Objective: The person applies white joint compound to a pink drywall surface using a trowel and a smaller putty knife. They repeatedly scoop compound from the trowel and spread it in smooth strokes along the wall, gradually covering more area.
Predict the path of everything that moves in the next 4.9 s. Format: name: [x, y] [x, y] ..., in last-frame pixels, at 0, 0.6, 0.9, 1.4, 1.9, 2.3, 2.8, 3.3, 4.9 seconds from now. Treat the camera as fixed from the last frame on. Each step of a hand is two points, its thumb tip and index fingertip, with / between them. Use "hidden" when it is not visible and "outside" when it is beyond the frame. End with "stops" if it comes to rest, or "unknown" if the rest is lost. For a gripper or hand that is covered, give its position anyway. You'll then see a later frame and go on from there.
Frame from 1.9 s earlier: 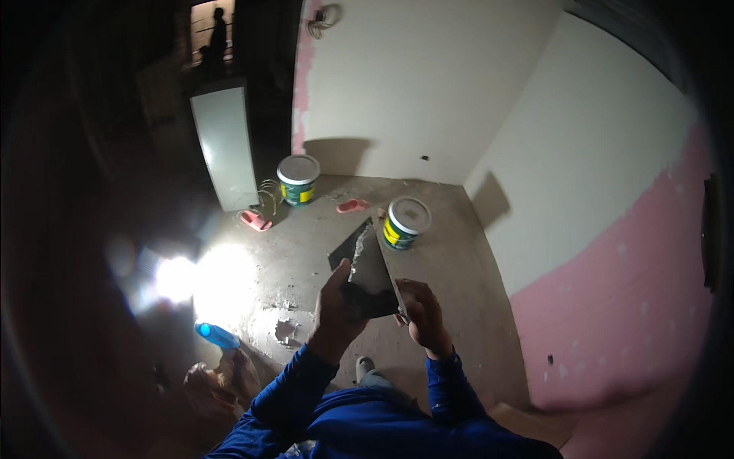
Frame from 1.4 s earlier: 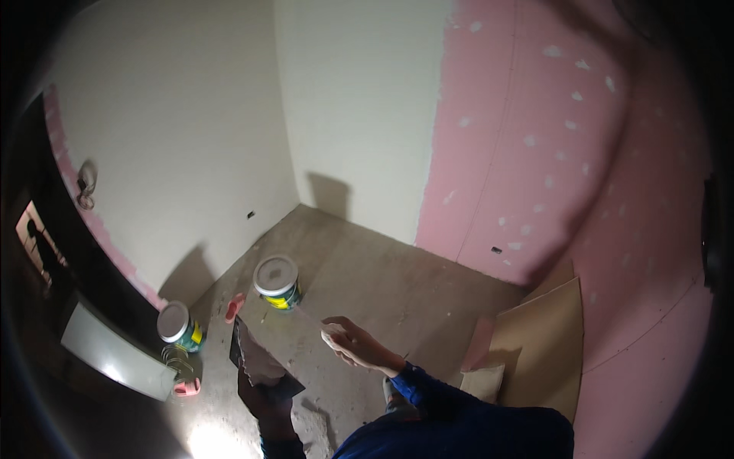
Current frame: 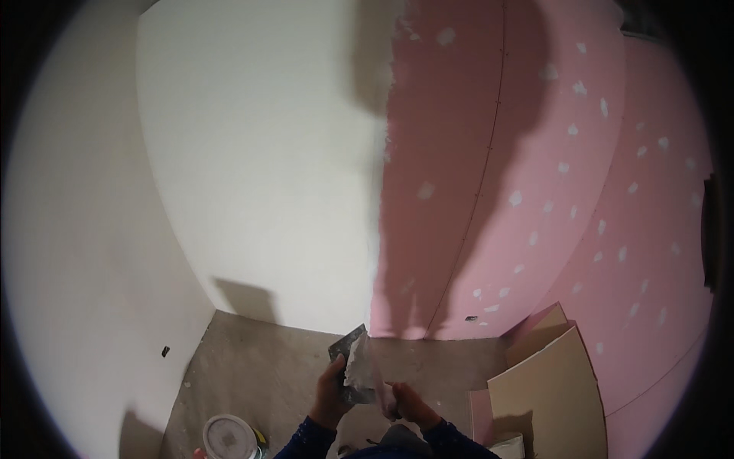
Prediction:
dark rectangular steel scraper: [353, 365] [343, 295] [329, 277] [254, 267] [250, 279] [257, 262] [254, 250] [262, 284] [320, 268]
wide putty knife with handle: [378, 376] [328, 286] [310, 267] [241, 241] [234, 257] [244, 241] [244, 224] [254, 258] [272, 278]
left hand: [338, 354]/[358, 347] [355, 314]/[342, 287] [339, 291]/[326, 268] [242, 255]/[252, 257] [237, 271]/[248, 269] [246, 255]/[256, 252] [244, 241]/[256, 240] [253, 273]/[263, 274] [273, 301]/[268, 286]
right hand: [396, 380]/[375, 397] [346, 310]/[340, 310] [354, 292]/[348, 299] [253, 374]/[255, 383] [248, 375]/[250, 384] [239, 386]/[242, 394] [246, 394]/[248, 402] [249, 385]/[252, 393] [334, 271]/[331, 267]

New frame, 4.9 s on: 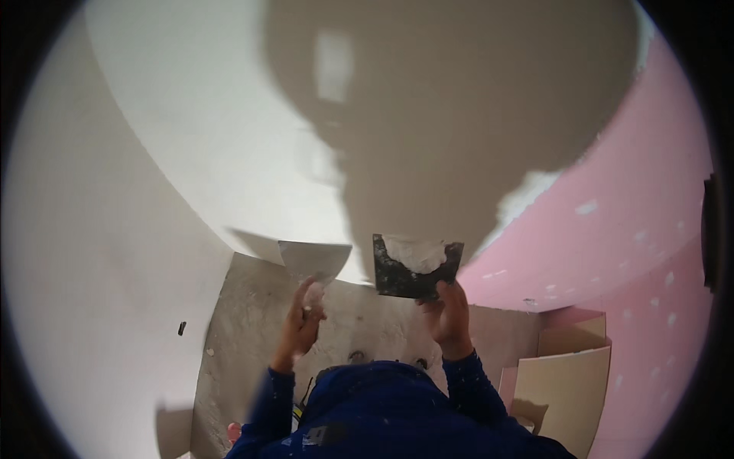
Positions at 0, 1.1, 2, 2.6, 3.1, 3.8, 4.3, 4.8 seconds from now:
dark rectangular steel scraper: [415, 266] [417, 285] [462, 280] [467, 309] [481, 324] [537, 308] [562, 296] [572, 279]
wide putty knife with handle: [314, 264] [389, 292] [402, 295] [401, 291] [421, 269] [498, 291] [514, 298] [530, 292]
left hand: [320, 310]/[308, 278] [379, 327]/[373, 298] [380, 327]/[373, 299] [383, 324]/[373, 297] [415, 302]/[403, 278] [492, 320]/[479, 302] [509, 324]/[492, 303] [525, 319]/[511, 301]
right hand: [444, 280]/[434, 265] [430, 307]/[422, 284] [484, 291]/[475, 288] [494, 307]/[478, 304] [505, 312]/[506, 299] [546, 326]/[535, 325] [578, 293]/[566, 284] [578, 296]/[575, 283]

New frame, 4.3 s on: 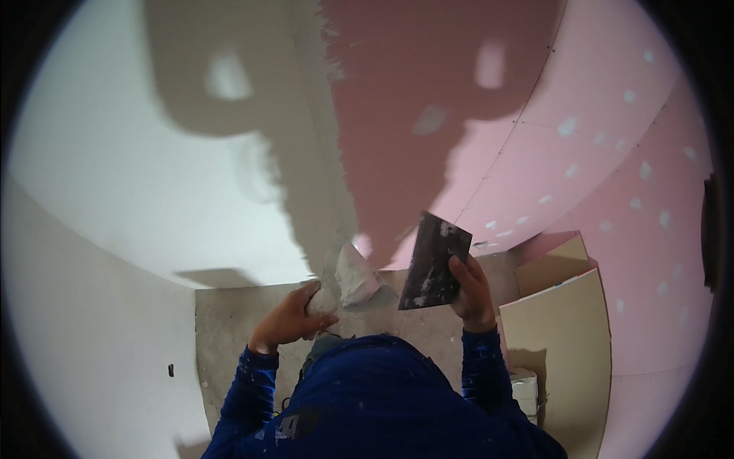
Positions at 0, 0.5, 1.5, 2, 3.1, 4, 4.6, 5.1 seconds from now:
dark rectangular steel scraper: [436, 263] [437, 240] [437, 255] [454, 262] hidden hidden hidden hidden
wide putty knife with handle: [353, 285] [369, 274] [371, 260] [375, 256] hidden [268, 262] [249, 252] [263, 263]
left hand: [340, 321]/[330, 296] [358, 312]/[349, 289] [360, 303]/[354, 286] [354, 295]/[346, 277] [282, 291]/[292, 286] [258, 309]/[277, 308] [242, 313]/[248, 300] [260, 327]/[261, 305]
right hand: [460, 253]/[443, 245] [451, 262]/[446, 243] [456, 284]/[428, 287] [477, 277]/[449, 287] unknown

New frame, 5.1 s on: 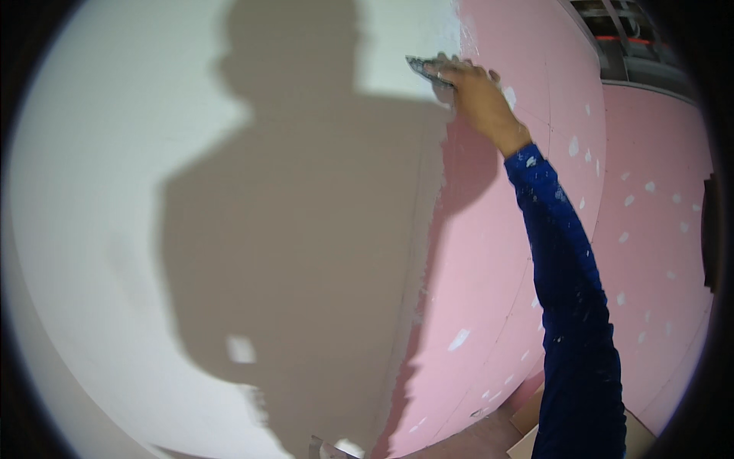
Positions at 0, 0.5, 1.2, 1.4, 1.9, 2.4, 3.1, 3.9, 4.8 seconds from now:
dark rectangular steel scraper: [432, 70] [448, 34] [446, 110] [446, 154] [449, 103] [449, 82] [447, 229] [450, 110] [414, 356]
wide putty knife with handle: [325, 450] [341, 457] [347, 452] [345, 447] [348, 447] [345, 450] outside [344, 457] [360, 442]
left hand: outside outside outside outside outside outside outside outside outside/[341, 448]
right hand: [465, 88]/[432, 63] [473, 52]/[454, 29] [470, 129]/[443, 105] [462, 175]/[435, 147] [475, 127]/[453, 100] [472, 100]/[448, 74] [454, 248]/[433, 220] [470, 133]/[443, 106] [431, 370]/[403, 353]

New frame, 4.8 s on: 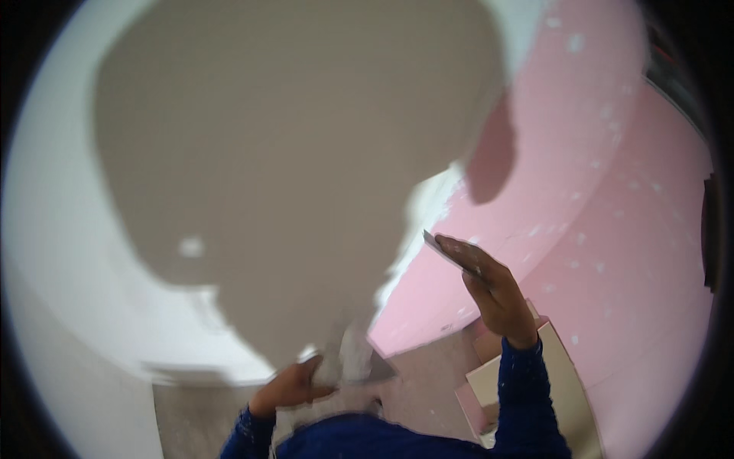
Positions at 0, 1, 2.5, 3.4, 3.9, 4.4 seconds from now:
dark rectangular steel scraper: [451, 254] [411, 328] [419, 323] [476, 253] [526, 79] [512, 87]
wide putty knife with handle: [350, 356] [354, 355] [345, 338] [316, 338] [321, 354] [306, 358]
left hand: [338, 389]/[326, 362] [331, 382]/[327, 362] [331, 370]/[322, 347] [310, 370]/[299, 349] [304, 385]/[302, 351] [294, 386]/[296, 359]
right hand: [464, 276]/[442, 247] [423, 356]/[397, 359] [431, 344]/[411, 337] [486, 263]/[480, 242] [540, 102]/[527, 72] [505, 105]/[503, 73]

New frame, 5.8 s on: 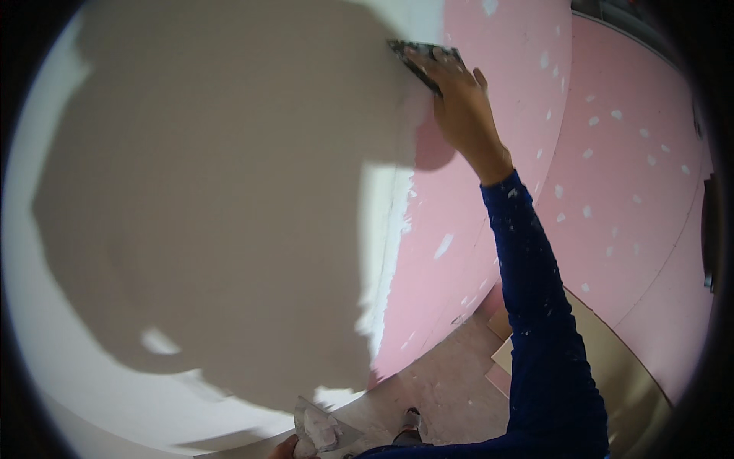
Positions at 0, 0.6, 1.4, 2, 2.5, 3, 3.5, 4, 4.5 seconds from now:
dark rectangular steel scraper: [425, 63] [437, 59] [422, 156] [454, 306] [462, 326] [429, 363] [451, 328] [455, 312] [449, 120]
wide putty knife with handle: [318, 429] [328, 432] [333, 430] [383, 346] [415, 346] [384, 362] [375, 356] [328, 356] [304, 390]
left hand: [317, 457]/[308, 431] [326, 458]/[319, 431] [330, 458]/[321, 432] [379, 391]/[361, 374] [419, 388]/[397, 370] [384, 399]/[374, 383] [365, 394]/[353, 376] [332, 399]/[318, 377] [306, 425]/[297, 406]
right hand: [443, 88]/[410, 52] [460, 84]/[432, 43] [427, 182]/[404, 146] [470, 335]/[442, 339] [480, 350]/[461, 361] [440, 379]/[428, 366] [462, 358]/[436, 355] [463, 323]/[447, 312] [468, 141]/[449, 112]

